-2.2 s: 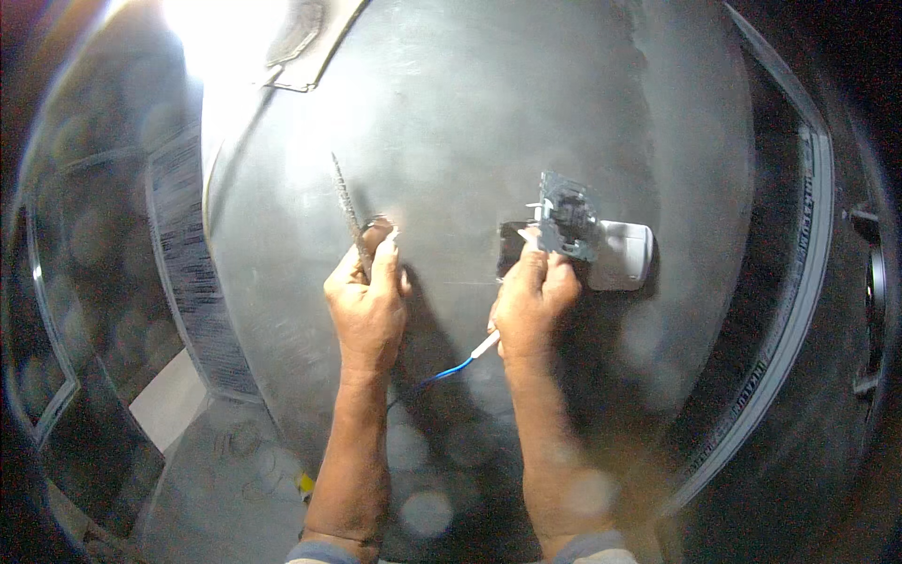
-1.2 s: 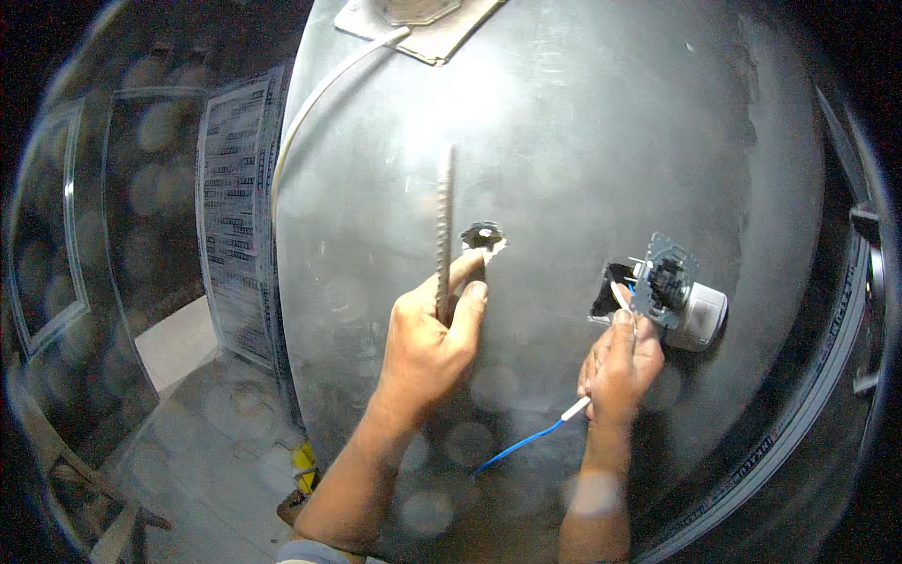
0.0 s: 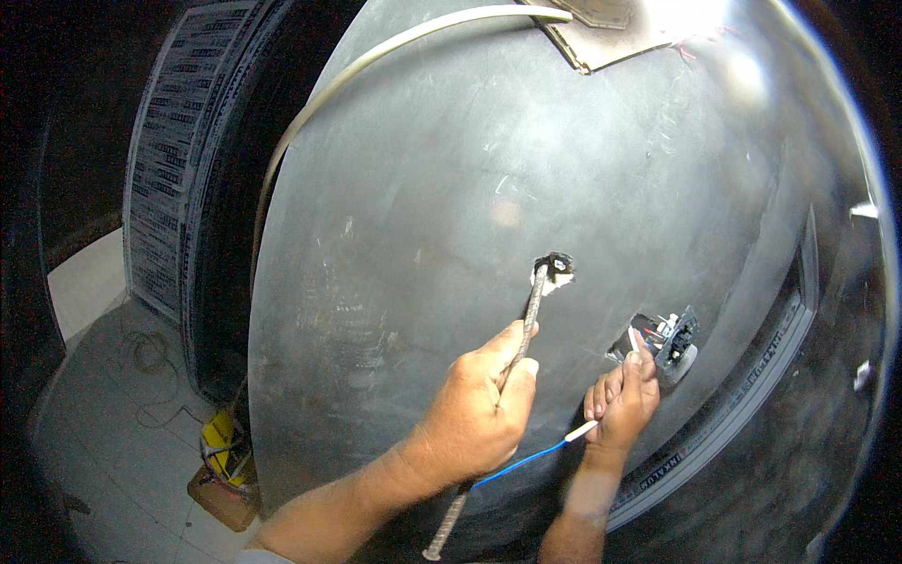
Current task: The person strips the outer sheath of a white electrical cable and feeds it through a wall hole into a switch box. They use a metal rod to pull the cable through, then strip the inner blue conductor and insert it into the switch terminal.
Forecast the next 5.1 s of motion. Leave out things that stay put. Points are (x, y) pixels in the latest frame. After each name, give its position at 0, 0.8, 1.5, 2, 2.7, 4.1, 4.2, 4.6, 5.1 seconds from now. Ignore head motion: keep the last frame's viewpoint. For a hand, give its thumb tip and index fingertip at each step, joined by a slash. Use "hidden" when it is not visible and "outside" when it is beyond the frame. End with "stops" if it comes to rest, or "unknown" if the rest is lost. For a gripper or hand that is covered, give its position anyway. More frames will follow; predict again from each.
ribbed metal rod: (502, 384) (464, 365) (482, 257) (511, 279) (513, 298) (510, 311) (493, 321) (486, 273) (491, 307)
white cable with blue inner wire: (634, 344) (629, 338) (568, 416) (556, 425) (609, 365) (617, 371) (618, 371) (611, 364) (629, 363)
switch mechanism with metal frame: (678, 338) (678, 338) (662, 338) (675, 340) (666, 335) (667, 335) (665, 336) (664, 333) (644, 361)
left hand: (532, 366)/(536, 325) (480, 358)/(482, 320) (523, 259)/(505, 267) (549, 269)/(528, 279) (542, 285)/(538, 268) (557, 305)/(547, 273) (546, 299)/(533, 260) (543, 264)/(528, 268) (540, 299)/(535, 275)
right hand: (637, 354)/(633, 330) (637, 345)/(623, 324) (612, 338)/(599, 325) (622, 343)/(619, 325) (598, 381)/(602, 352) (616, 386)/(611, 356) (617, 384)/(611, 355) (601, 392)/(610, 360) (575, 396)/(580, 374)

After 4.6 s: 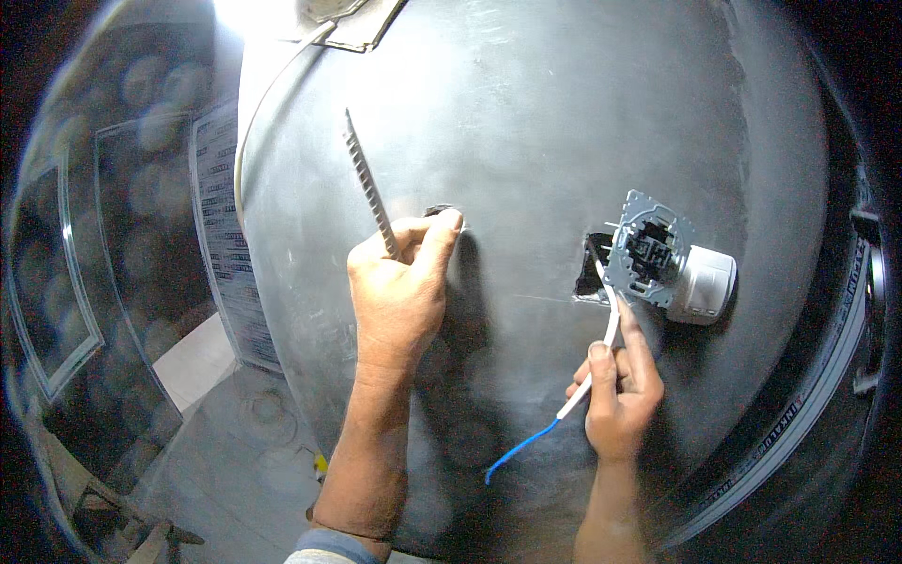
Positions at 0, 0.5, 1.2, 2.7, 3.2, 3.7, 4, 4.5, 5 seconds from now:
ribbed metal rod: (393, 251) (412, 279) (437, 322) (687, 227) hidden hidden hidden hidden hidden
white cable with blue inner wire: (612, 310) (606, 302) (576, 297) (562, 357) (580, 371) (600, 387) (613, 397) (609, 396) (606, 391)
switch mechanism with metal frame: (653, 250) (688, 344) stops
left hand: (448, 223)/(449, 232) (456, 257)/(456, 236) (461, 285)/(469, 243) (391, 286)/(383, 243) unknown
right hand: (601, 348)/(614, 306) (540, 355)/(538, 328) (463, 399)/(487, 351) (751, 299)/(735, 229) unknown

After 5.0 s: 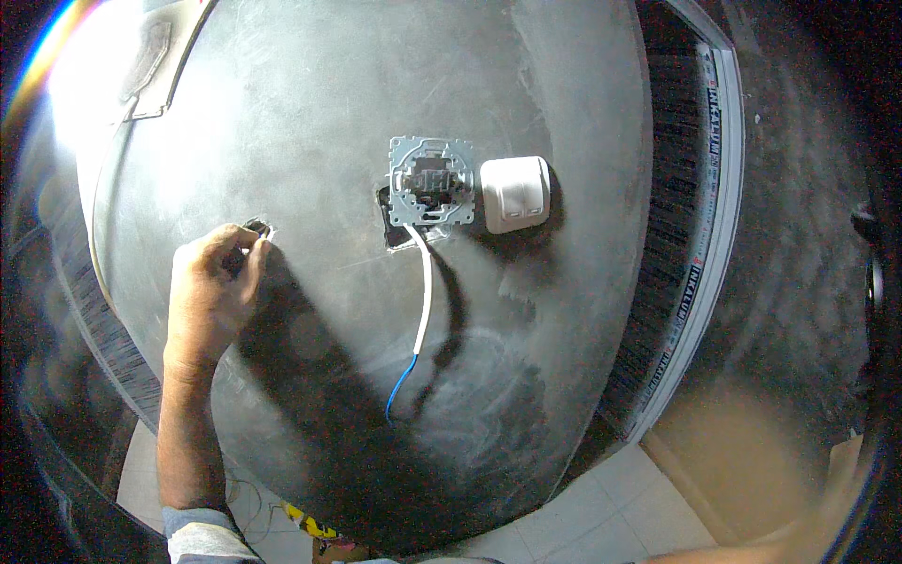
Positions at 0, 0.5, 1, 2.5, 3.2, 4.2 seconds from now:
white cable with blue inner wire: (426, 258) (426, 261) (426, 255) (419, 236) (422, 225) (391, 218)
switch mechanism with metal frame: (431, 180) (431, 180) (431, 180) (433, 166) (457, 168) (422, 156)
left hand: (262, 245)/(254, 244) (263, 248)/(261, 251) (243, 233)/(238, 237) (246, 233)/(242, 230) (256, 238)/(253, 220) (233, 235)/(222, 226)
right hand: (826, 418)/(832, 404) (768, 409)/(768, 380) (429, 289)/(451, 233) (421, 256)/(424, 218) (428, 240)/(425, 206) (394, 240)/(392, 216)

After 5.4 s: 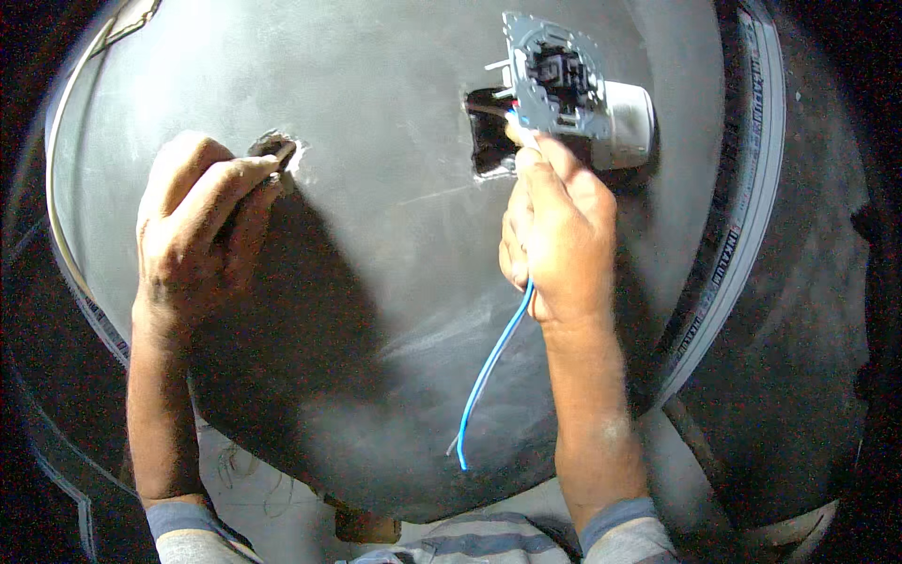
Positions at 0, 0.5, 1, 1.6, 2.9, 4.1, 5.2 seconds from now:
white cable with blue inner wire: (524, 137) (527, 170) (492, 138) (448, 163) (289, 145) (263, 153) (269, 167)
switch mechanism with metal frame: (558, 75) (541, 78) (518, 69) (473, 79) (481, 68) (481, 85) (503, 94)
left hand: (269, 185)/(267, 163) (242, 165)/(251, 148) (243, 149)/(239, 152) (238, 149)/(232, 161) (215, 152)/(211, 159) (205, 152)/(196, 165) (244, 176)/(236, 172)
right hand: (529, 147)/(505, 131) (524, 216)/(536, 161) (500, 190)/(508, 140) (469, 196)/(476, 150) (472, 195)/(476, 137) (457, 198)/(456, 169) (487, 183)/(481, 158)

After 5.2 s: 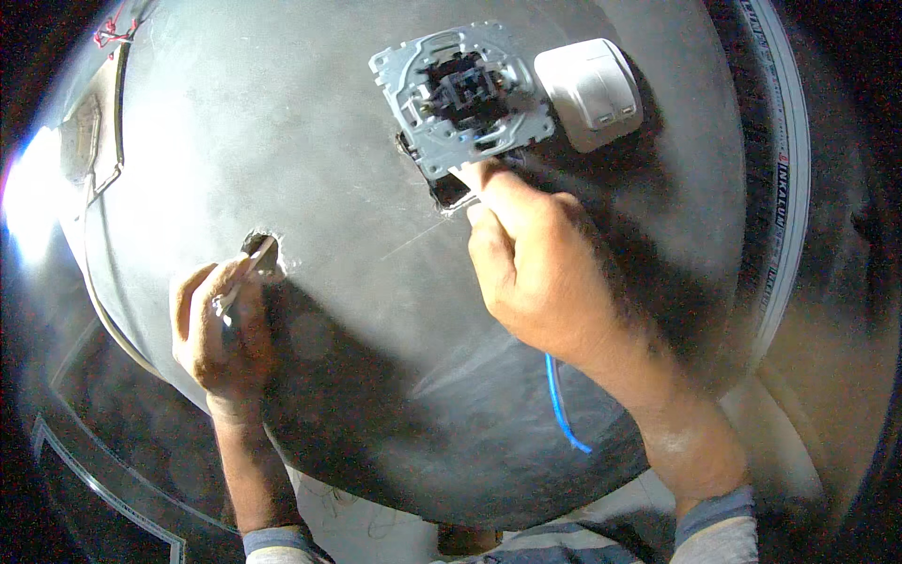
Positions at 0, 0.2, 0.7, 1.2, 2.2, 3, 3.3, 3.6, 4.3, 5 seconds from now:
white cable with blue inner wire: (251, 264) (249, 258) (244, 266) (249, 272) (169, 307) (227, 268) (223, 275) (229, 264) (286, 221) (285, 258)
switch mechanism with metal frame: (462, 96) (465, 92) (470, 86) (451, 78) (195, 179) (367, 100) (356, 97) (372, 89) (413, 76) (497, 76)
left hand: (241, 270)/(232, 270) (230, 266)/(225, 269) (203, 280)/(210, 292) (200, 300)/(212, 308) (112, 361)/(144, 356) (151, 349)/(193, 336) (146, 376)/(187, 370) (158, 406)/(199, 365) (190, 312)/(258, 305) (233, 322)/(263, 293)
right hand: (481, 203)/(468, 175) (487, 196)/(471, 173) (471, 187)/(464, 171) (453, 194)/(454, 148) (391, 198)/(384, 189) (488, 194)/(478, 160) (469, 183)/(463, 182) (477, 173)/(469, 181) (467, 129)/(465, 127) (462, 162)/(479, 203)

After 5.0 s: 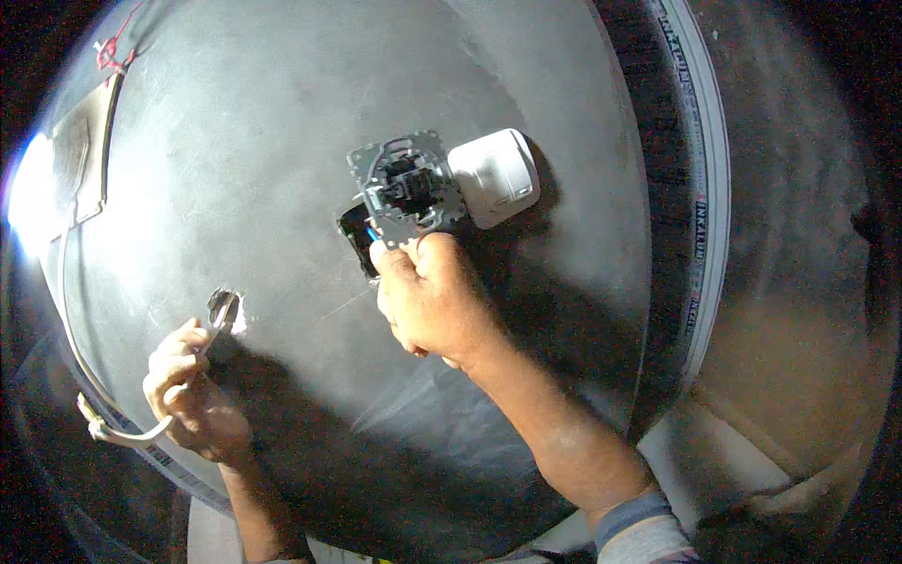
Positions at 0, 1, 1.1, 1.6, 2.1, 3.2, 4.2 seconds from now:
white cable with blue inner wire: (211, 336) (223, 318) (241, 313) (332, 283) (325, 321) (346, 333) (351, 335)
switch mechanism with metal frame: (407, 186) (371, 190) (399, 182) (432, 166) stops
left hand: (165, 394)/(190, 367) (195, 327)/(214, 319) (212, 321)/(227, 313) (343, 301)/(327, 306) (426, 462)/(419, 451) (412, 481)/(423, 469) (412, 508)/(417, 486)
right hand: (373, 246)/(388, 285) (391, 245)/(381, 231) (406, 238)/(396, 217) (441, 230)/(436, 205) (427, 235)/(420, 207) (466, 283)/(464, 238) (421, 520)/(425, 503)

